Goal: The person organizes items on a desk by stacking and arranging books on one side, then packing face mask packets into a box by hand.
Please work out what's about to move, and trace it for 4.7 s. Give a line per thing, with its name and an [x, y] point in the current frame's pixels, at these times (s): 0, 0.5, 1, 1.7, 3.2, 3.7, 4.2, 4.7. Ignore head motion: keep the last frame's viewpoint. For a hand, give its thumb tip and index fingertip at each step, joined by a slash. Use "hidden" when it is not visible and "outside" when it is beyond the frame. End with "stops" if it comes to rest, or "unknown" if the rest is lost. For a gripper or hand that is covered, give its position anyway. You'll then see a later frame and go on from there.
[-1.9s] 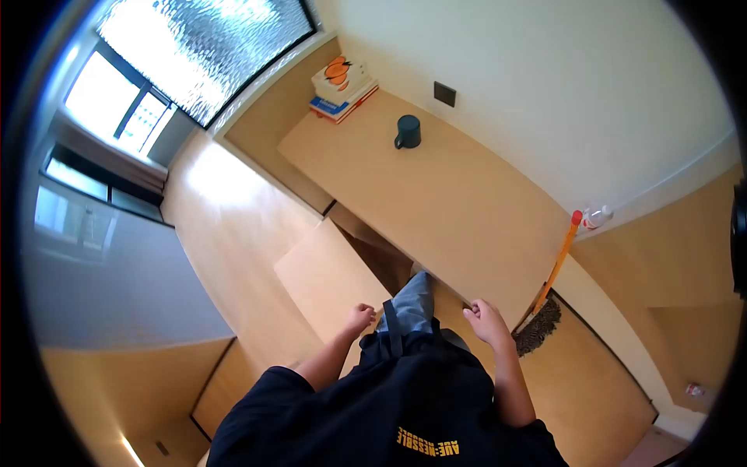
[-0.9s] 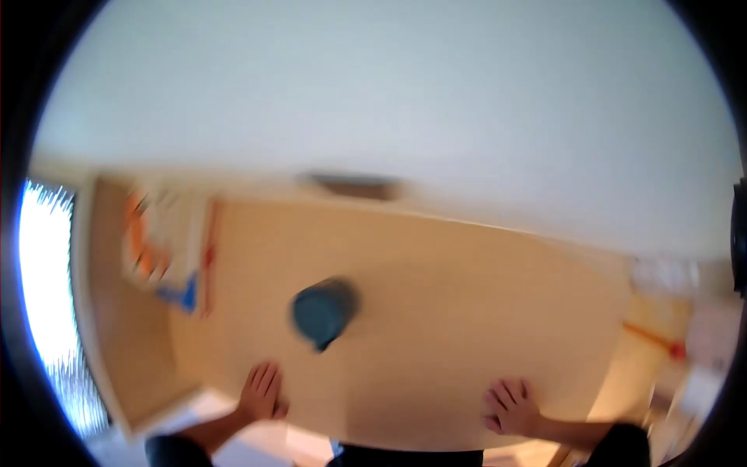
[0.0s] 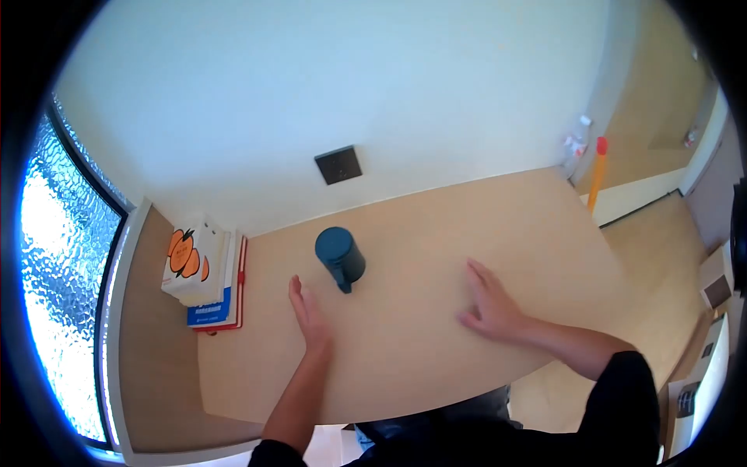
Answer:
dark teal mug: [340, 256] [482, 201] [524, 179] stops
white box with orange print: [190, 257] [190, 257] [190, 257] [190, 257] [179, 261] [186, 255] [228, 238] [322, 206]
left hand: [309, 295]/[294, 280] [425, 257]/[401, 235] [431, 273]/[429, 280] [334, 239]/[321, 235] [177, 280]/[187, 281] [184, 266]/[188, 270] [182, 243]/[167, 240] [284, 223]/[244, 197]
right hand: [463, 317]/[470, 269] [498, 223]/[540, 216] [474, 237]/[478, 215] [492, 237]/[490, 226] [484, 247]/[484, 243] [476, 249]/[478, 243] [477, 258]/[481, 254] [469, 264]/[473, 256]

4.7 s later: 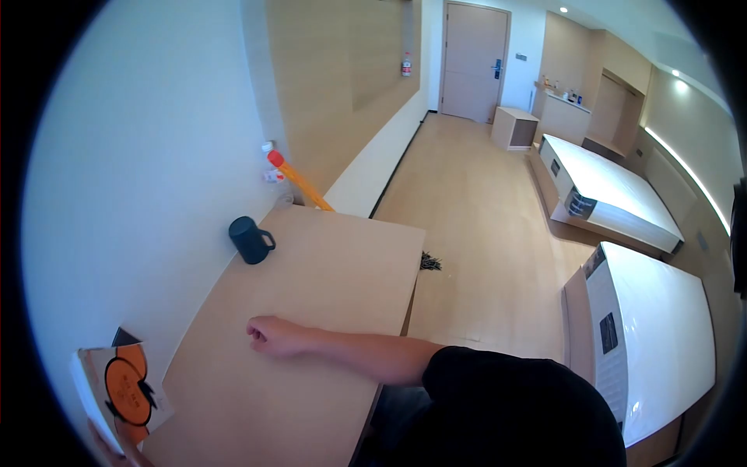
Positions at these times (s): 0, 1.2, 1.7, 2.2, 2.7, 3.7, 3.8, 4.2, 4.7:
white box with orange print: [123, 391] [134, 382] [140, 419] [132, 396] [228, 315] [283, 287] stops
white box with orange print: hidden hidden hidden [170, 418] [268, 305] [323, 262] stops
pile of orange-print face mask packets: hidden hidden [211, 339] [211, 339] [211, 339] [217, 387] [220, 380] [237, 352] [237, 352]
left hand: [113, 419]/[90, 417] [122, 396]/[108, 380] [149, 438]/[117, 430] [116, 458]/[100, 431] [110, 428]/[97, 414] [194, 389]/[194, 383] [199, 396]/[189, 391] [163, 407]/[161, 400] [167, 387]/[168, 377]
right hand: [252, 345]/[252, 337] [145, 366]/[129, 335] [171, 403]/[132, 353] [162, 425]/[107, 356] [155, 287]/[159, 224] [207, 425]/[177, 380] [216, 437]/[189, 399] [217, 417]/[196, 380] [225, 426]/[204, 392]

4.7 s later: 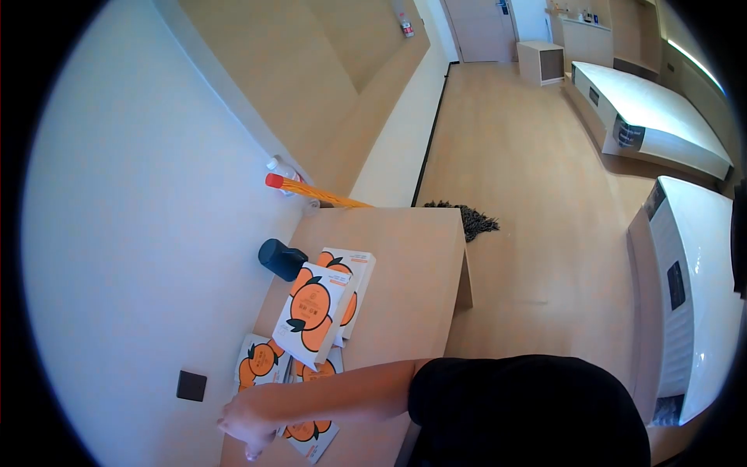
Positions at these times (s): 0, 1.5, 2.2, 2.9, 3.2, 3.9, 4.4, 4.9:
yellow book: hidden [222, 434] [227, 412] [230, 411] [214, 405] [239, 399] stops
cream book with red lettering: hidden hidden [238, 437] [237, 436] [219, 426] [260, 436] [258, 448] [258, 448]
translucent white notebook: hidden hidden [223, 459] [238, 461] [220, 443] outside outside outside
blue and white Python book: hidden hidden hidden outside [239, 460] outside outside outside
red notebook: hidden hidden outside outside outside outside outside [249, 461]
left hand: [219, 423]/[221, 413] [223, 442]/[225, 428] outside outside outside/[245, 464] outside outside outside
right hand: [258, 458]/[243, 429] [262, 456]/[241, 416] [233, 432]/[232, 404] [238, 420]/[237, 398] [235, 421]/[231, 398] [225, 402]/[229, 381] [231, 424]/[234, 401] [242, 453]/[233, 427]

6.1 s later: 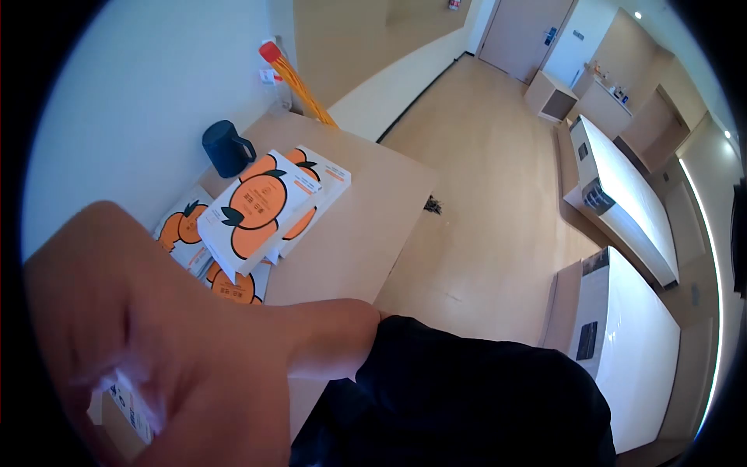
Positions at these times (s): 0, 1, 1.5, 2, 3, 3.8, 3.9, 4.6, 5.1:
red notebook: hidden hidden [129, 413] [129, 413] [129, 413] [124, 398] [125, 410] [125, 433] [125, 433]
white book with blue icons: hidden hidden [119, 399] [119, 399] [127, 365] [146, 339] [145, 340] [152, 330] [174, 298]
left hand: [240, 439]/[228, 437] [240, 433]/[228, 429] [268, 452]/[238, 448] [176, 453]/[161, 451] [148, 413]/[138, 395] [129, 430]/[132, 423] [126, 445]/[127, 441] [197, 433]/[173, 425] [215, 442]/[180, 434]

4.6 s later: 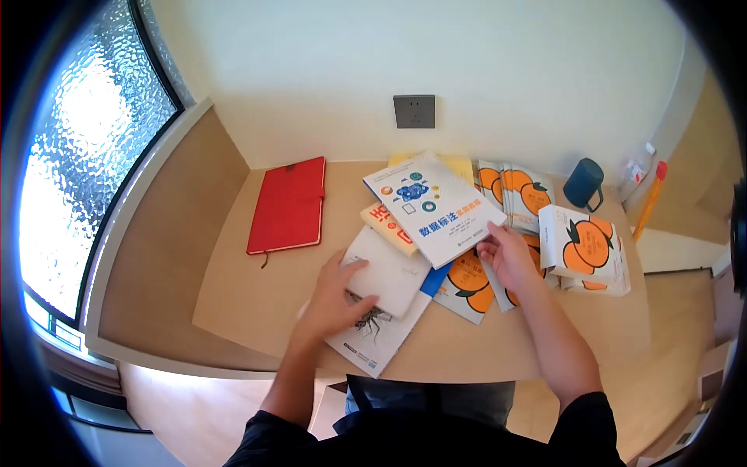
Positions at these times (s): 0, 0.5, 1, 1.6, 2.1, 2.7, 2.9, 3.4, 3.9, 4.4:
yellow book: [449, 167] [449, 167] [449, 167] [430, 167] [440, 152] [462, 234] [463, 237] [465, 236] [457, 241] [448, 256]
cream book with red lettering: [390, 226] [390, 226] [390, 226] [390, 226] [390, 226] [402, 212] [409, 212] [413, 180] [440, 179] [445, 217]
white book with blue icons: [434, 207] [499, 223] [506, 218] stops
left hand: [367, 292]/[357, 263] [373, 314]/[358, 276] [395, 260]/[394, 220] [407, 157]/[405, 155] [395, 138]/[390, 138] [390, 223]/[368, 224] [393, 216]/[377, 230] [396, 196]/[390, 183] [406, 180]/[405, 175] [440, 255]/[429, 231]
right hand: [490, 224]/[488, 224] [539, 256]/[536, 251] [455, 274]/[453, 273] [439, 269]/[440, 253] [484, 229]/[520, 192] [484, 228]/[488, 211] [484, 229]/[485, 221] [490, 228]/[491, 219] [484, 245]/[498, 217] [454, 270]/[473, 228]

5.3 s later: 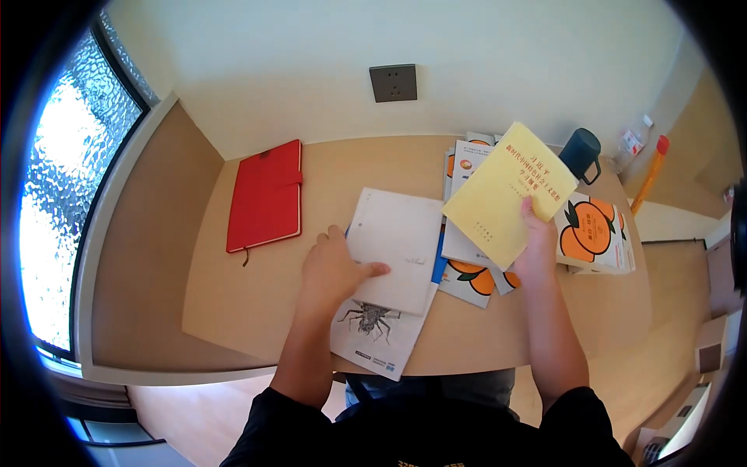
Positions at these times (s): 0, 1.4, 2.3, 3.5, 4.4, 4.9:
yellow book: [510, 195] [496, 202] [462, 239] [440, 268] [478, 204] [483, 207]
cream book with red lettering: hidden hidden [457, 179] [397, 259] [437, 187] [438, 195]
translucent white notebook: [394, 249] [385, 322] [350, 205] [323, 226] [376, 255] [342, 235]
left hand: [378, 266]/[342, 243] [375, 372]/[390, 340] [302, 211]/[300, 159] [339, 208]/[364, 209] [351, 290]/[357, 249] [326, 199]/[320, 169]
right hand: [526, 195]/[526, 190] [513, 202]/[512, 198] [475, 246]/[470, 215] [462, 267]/[440, 237] [503, 207]/[491, 196] [504, 215]/[491, 195]

